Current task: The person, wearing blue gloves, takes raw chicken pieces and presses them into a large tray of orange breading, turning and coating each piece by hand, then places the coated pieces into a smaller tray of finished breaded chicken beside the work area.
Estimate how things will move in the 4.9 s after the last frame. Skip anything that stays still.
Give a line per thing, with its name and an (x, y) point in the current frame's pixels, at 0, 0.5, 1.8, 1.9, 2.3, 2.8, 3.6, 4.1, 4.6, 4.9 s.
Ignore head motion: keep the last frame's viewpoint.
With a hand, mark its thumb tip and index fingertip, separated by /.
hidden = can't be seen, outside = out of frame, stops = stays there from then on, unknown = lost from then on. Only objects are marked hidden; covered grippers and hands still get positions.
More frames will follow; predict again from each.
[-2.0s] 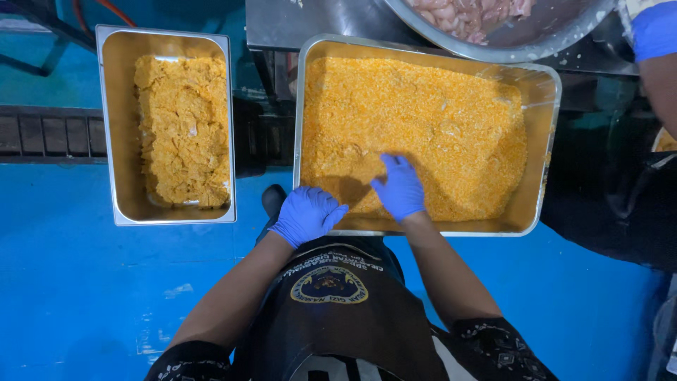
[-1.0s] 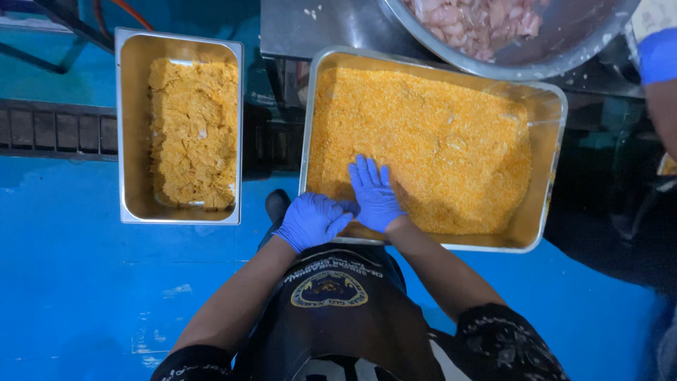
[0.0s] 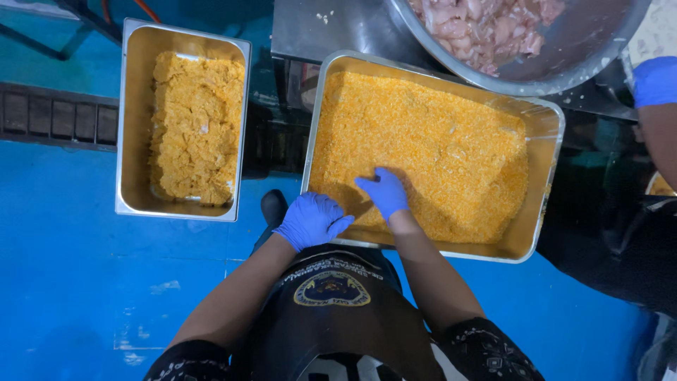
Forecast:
breaded chicken piece: (367, 173) (360, 171) hidden hidden hidden (350, 167) (234, 166) (157, 162) hidden hidden
left hand: (350, 221)/(330, 222) (350, 222)/(331, 222) (350, 222)/(332, 223) (350, 221)/(333, 222) (349, 221)/(333, 221) (347, 221)/(330, 222) (344, 220)/(341, 210) (345, 220)/(339, 215) (342, 225)/(331, 224) (344, 224)/(329, 224)
right hand: (355, 179)/(372, 169) (358, 172)/(370, 162) (339, 201)/(342, 162) (336, 203)/(338, 166) (344, 196)/(353, 155) (359, 174)/(362, 160) (242, 159)/(234, 149) (226, 153)/(223, 137) (357, 213)/(363, 189) (369, 193)/(363, 183)

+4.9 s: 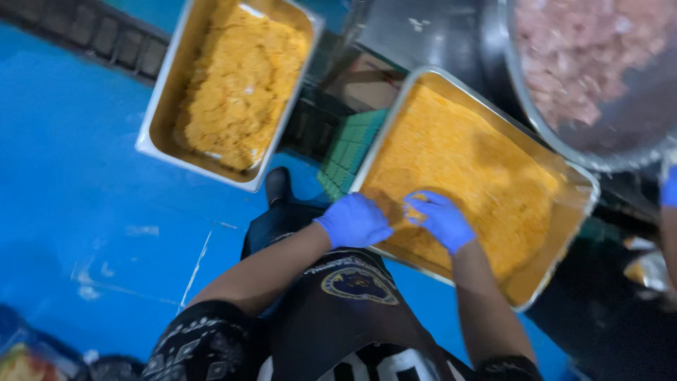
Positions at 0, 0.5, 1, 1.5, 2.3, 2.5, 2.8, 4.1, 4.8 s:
small breaded chicken scrap: (414, 208) (266, 86) (240, 67) (292, 97) hidden hidden hidden hidden hidden
left hand: (388, 235)/(370, 230) (384, 229)/(372, 228) (391, 224)/(404, 211) (385, 226)/(392, 221) (389, 230)/(372, 225) (390, 229)/(373, 224) (389, 227)/(368, 224) (392, 228)/(375, 224) (397, 226)/(384, 222)
right hand: (413, 209)/(407, 198) (250, 80)/(253, 80) (225, 66)/(224, 58) (294, 77)/(288, 78) (397, 145)/(423, 105) (395, 143)/(414, 106) (395, 139)/(408, 104) (385, 203)/(408, 170) (377, 191)/(408, 156)

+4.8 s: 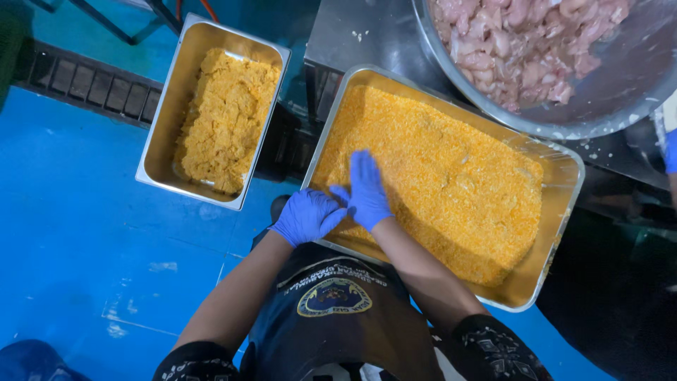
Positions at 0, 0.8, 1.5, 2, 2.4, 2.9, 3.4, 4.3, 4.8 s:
breaded chicken piece: hidden (355, 176) (356, 174) (357, 172) (358, 172) (379, 180) (227, 153) hidden hidden
right hand: (333, 187)/(358, 151) (358, 185)/(359, 161) (339, 201)/(352, 164) (363, 179)/(374, 160) (355, 180)/(361, 179) (388, 183)/(395, 178) (230, 152)/(233, 146) (377, 150)/(394, 137) (393, 130)/(416, 114)

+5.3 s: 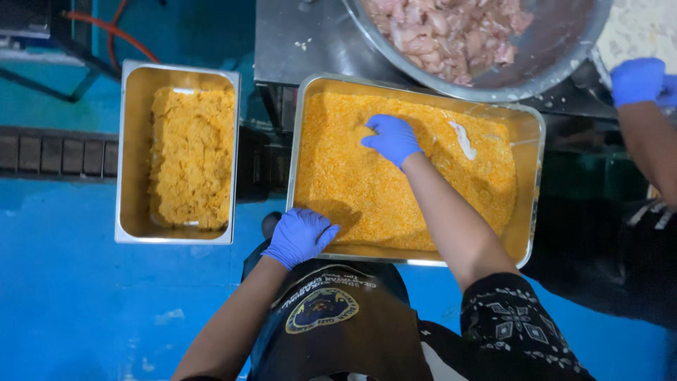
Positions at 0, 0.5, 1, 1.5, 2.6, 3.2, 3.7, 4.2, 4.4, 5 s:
breaded chicken piece: (367, 133) (336, 178) (330, 172) hidden hidden (340, 181) (346, 178) (342, 177) (341, 177) (337, 176)
right hand: (362, 143)/(367, 126) (352, 213)/(360, 196) (346, 203)/(360, 179) (319, 200)/(330, 163) (337, 209)/(333, 169) (355, 174)/(355, 159) (348, 210)/(348, 180) (339, 226)/(340, 184) (327, 217)/(326, 175) (341, 188)/(334, 161)

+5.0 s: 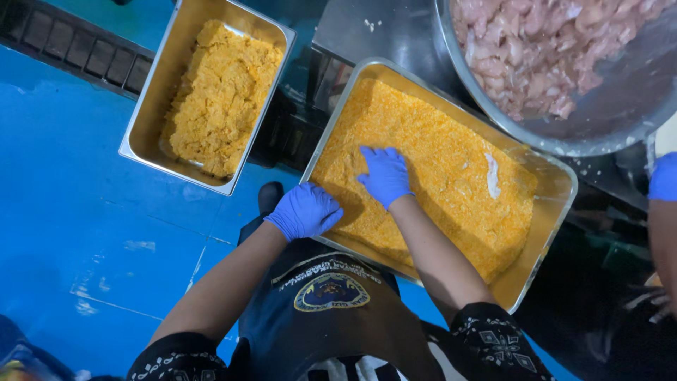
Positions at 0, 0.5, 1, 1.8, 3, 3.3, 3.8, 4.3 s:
breaded chicken piece: (360, 166) (366, 175) (320, 137) (175, 142) hidden hidden hidden hidden
breaded chicken piece: hidden hidden hidden hidden hidden (413, 228) (395, 230) (359, 168)
left hand: (339, 215)/(325, 213) (338, 215)/(323, 213) (334, 216)/(321, 216) (338, 213)/(347, 196) (347, 214)/(342, 211) (347, 212)/(340, 209) stops
right hand: (360, 179)/(363, 150) (375, 185)/(382, 168) (325, 140)/(332, 121) (172, 143)/(178, 120) (397, 234)/(425, 218) (404, 224)/(424, 218) (394, 227)/(402, 213) (366, 219)/(377, 197)

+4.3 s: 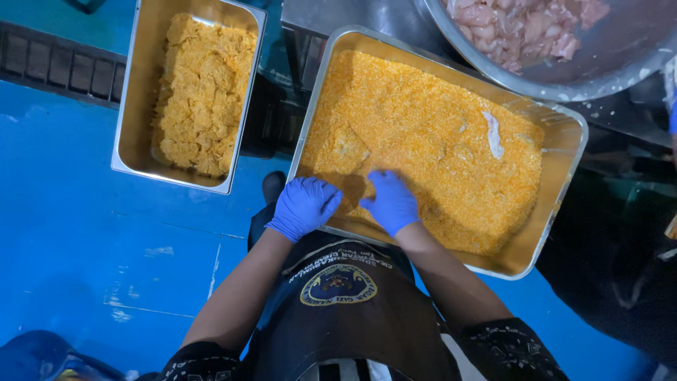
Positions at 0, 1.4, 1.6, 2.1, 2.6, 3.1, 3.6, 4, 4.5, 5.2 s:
breaded chicken piece: (347, 150) hidden hidden (347, 158) (345, 155) (343, 153) (341, 150) (354, 154) (359, 153) (247, 100)
left hand: (338, 198)/(331, 195) (344, 214)/(326, 207) (343, 212)/(325, 207) (343, 210)/(326, 207) (343, 209)/(325, 206) (344, 210)/(328, 203) (344, 210)/(325, 206) (344, 211)/(323, 208) (342, 212)/(323, 210) (333, 214)/(317, 209)
right hand: (364, 201)/(372, 177) (328, 183)/(338, 129) (334, 180)/(353, 129) (350, 167)/(349, 150) (348, 162)/(364, 120) (329, 179)/(339, 133) (343, 179)/(349, 128) (354, 169)/(351, 136) (376, 151)/(376, 142) (264, 83)/(250, 76)

